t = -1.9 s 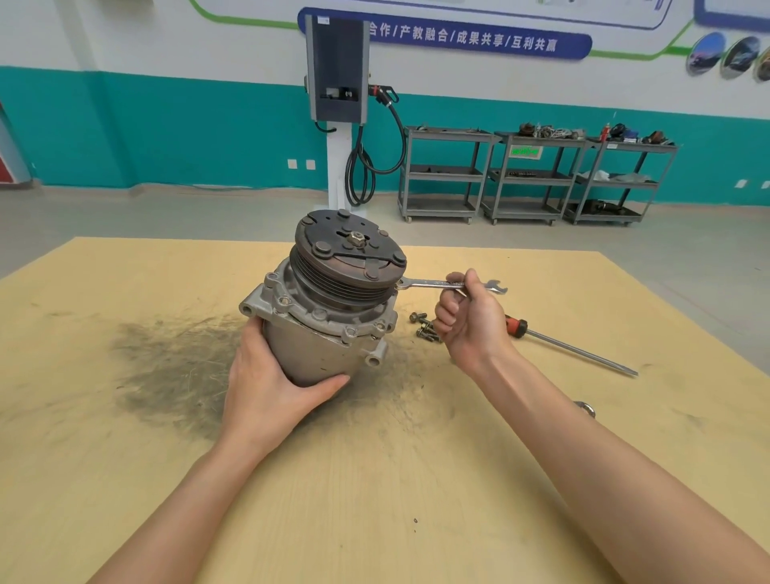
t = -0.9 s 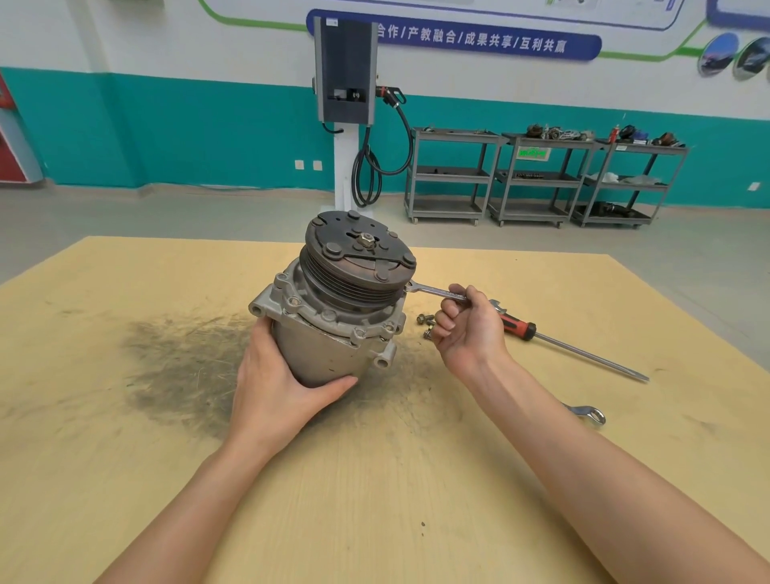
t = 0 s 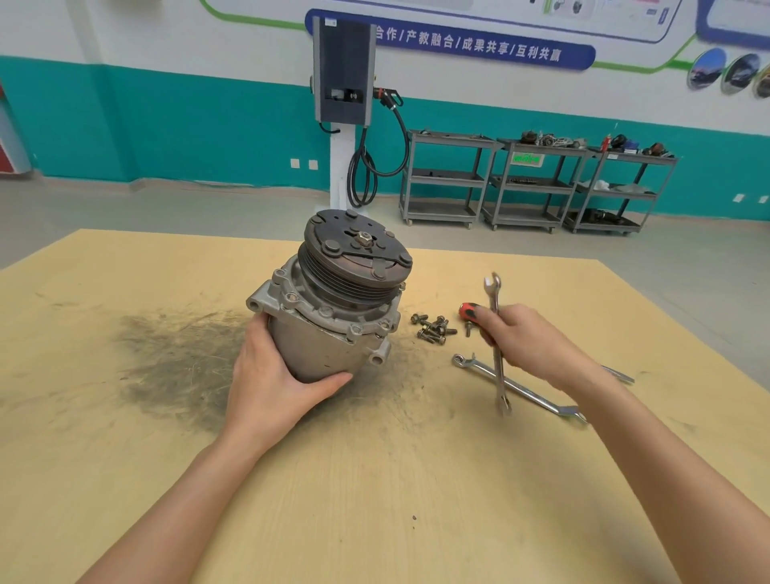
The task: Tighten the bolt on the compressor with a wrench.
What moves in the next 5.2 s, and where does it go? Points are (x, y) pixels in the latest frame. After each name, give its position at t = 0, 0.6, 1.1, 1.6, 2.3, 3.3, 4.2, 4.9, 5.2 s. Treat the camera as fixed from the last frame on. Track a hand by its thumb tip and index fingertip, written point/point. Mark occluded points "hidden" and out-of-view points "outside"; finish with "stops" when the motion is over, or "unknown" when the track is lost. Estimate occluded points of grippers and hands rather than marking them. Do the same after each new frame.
silver open-end wrench: (498, 344) (484, 393) (498, 407) stops
short steel bolt: (468, 328) (468, 328) (468, 328) (447, 321) (401, 307) (389, 317) stops
left hand: (352, 379)/(281, 301) (335, 381)/(284, 302) (343, 384)/(288, 311) (348, 384)/(281, 319) stops
right hand: (477, 300)/(492, 338) (459, 379)/(479, 377) (475, 320)/(478, 317) (479, 323)/(473, 317) (410, 302)/(405, 295) (389, 323)/(386, 310) stops

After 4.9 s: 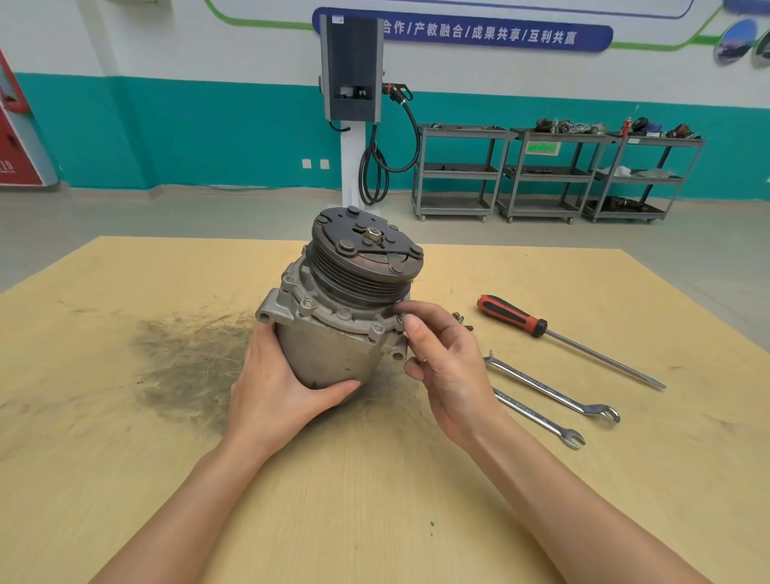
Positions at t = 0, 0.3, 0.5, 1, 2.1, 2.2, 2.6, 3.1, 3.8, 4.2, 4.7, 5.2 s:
silver open-end wrench: (521, 409) (521, 409) (521, 409) (521, 409) (481, 304) (475, 308) (456, 294) (436, 284) (474, 326) (467, 315) (473, 319) (462, 318)
right hand: (400, 318)/(393, 310) (396, 318)/(392, 312) (396, 318)/(395, 316) (452, 313)/(459, 318) (495, 291)/(479, 300) (490, 294)/(472, 303) (465, 277)/(452, 289) (442, 266)/(432, 279) (488, 313)/(463, 323) (479, 299)/(456, 309) (484, 302)/(460, 314) (470, 303)/(448, 312)

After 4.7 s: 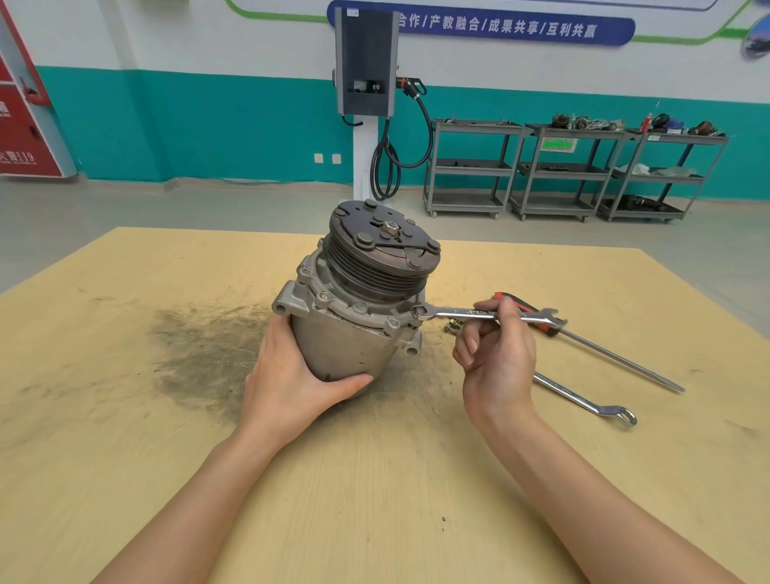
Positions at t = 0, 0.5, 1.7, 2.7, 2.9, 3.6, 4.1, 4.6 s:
gray compressor with black pulley: (357, 291) (358, 291) (359, 295) (357, 297) (355, 300) (399, 299) (409, 299) (410, 300)
silver open-end wrench: (488, 315) (479, 314) (514, 381) (522, 380) stops
left hand: (370, 381)/(305, 308) (370, 380)/(305, 307) (351, 391)/(306, 307) (351, 399)/(309, 301) (351, 401)/(312, 307) (395, 400)/(345, 300) (407, 398)/(345, 293) (407, 398)/(342, 295)
right hand: (500, 299)/(475, 310) (486, 300)/(463, 308) (491, 348)/(518, 354) (451, 326)/(447, 311) (481, 336)/(477, 319) (541, 322)/(527, 318) (543, 331)/(538, 334) (505, 278)/(485, 287)

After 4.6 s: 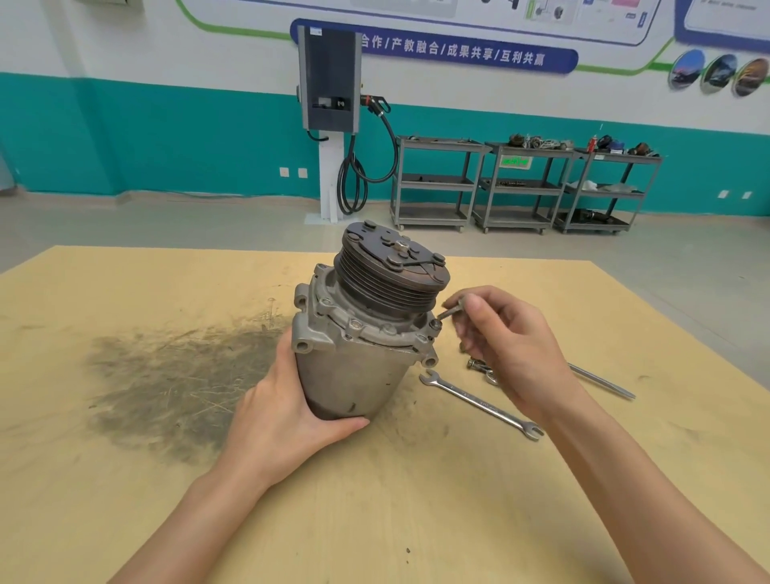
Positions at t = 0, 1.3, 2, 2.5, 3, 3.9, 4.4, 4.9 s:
short steel bolt: (451, 311) (426, 327) hidden hidden (424, 329) stops
left hand: (369, 423)/(299, 318) (369, 421)/(297, 331) (370, 422)/(299, 338) (370, 421)/(301, 341) (370, 422)/(302, 325) stops
right hand: (461, 298)/(442, 308) (423, 317)/(433, 333) (408, 322)/(430, 329) (417, 320)/(432, 329) (422, 328)/(425, 332) (430, 320)/(417, 323) (422, 325)/(421, 326) (412, 324)/(423, 332)

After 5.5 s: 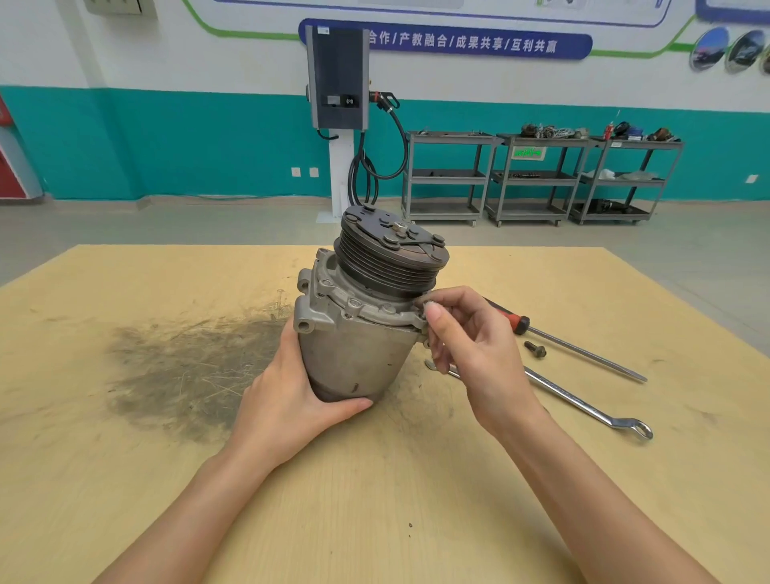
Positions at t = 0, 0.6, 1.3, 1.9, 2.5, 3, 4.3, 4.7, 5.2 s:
right hand: (425, 306)/(420, 306) (412, 297)/(432, 313) (415, 301)/(426, 305) (413, 311)/(418, 300) (400, 339)/(419, 297) (399, 322)/(426, 301) (409, 298)/(432, 311) (426, 305)/(418, 307) (419, 298)/(423, 303)

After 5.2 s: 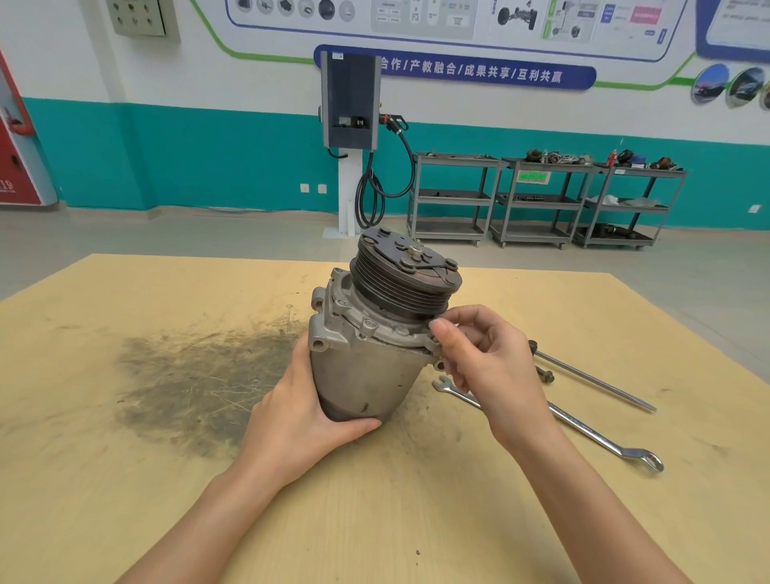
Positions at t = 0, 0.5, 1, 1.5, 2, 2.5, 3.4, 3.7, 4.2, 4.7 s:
silver open-end wrench: (474, 402) (474, 402) (474, 402) (474, 402) (474, 402) (474, 402) (490, 407) (498, 392) (527, 322) (512, 322)
right hand: (432, 320)/(435, 325) (423, 324)/(435, 330) (437, 326)/(429, 326) (433, 329)/(433, 332) (420, 321)/(445, 333) (433, 324)/(437, 332) (485, 411)/(486, 401) (503, 398)/(507, 395) (533, 319)/(529, 318) (513, 318)/(504, 316)

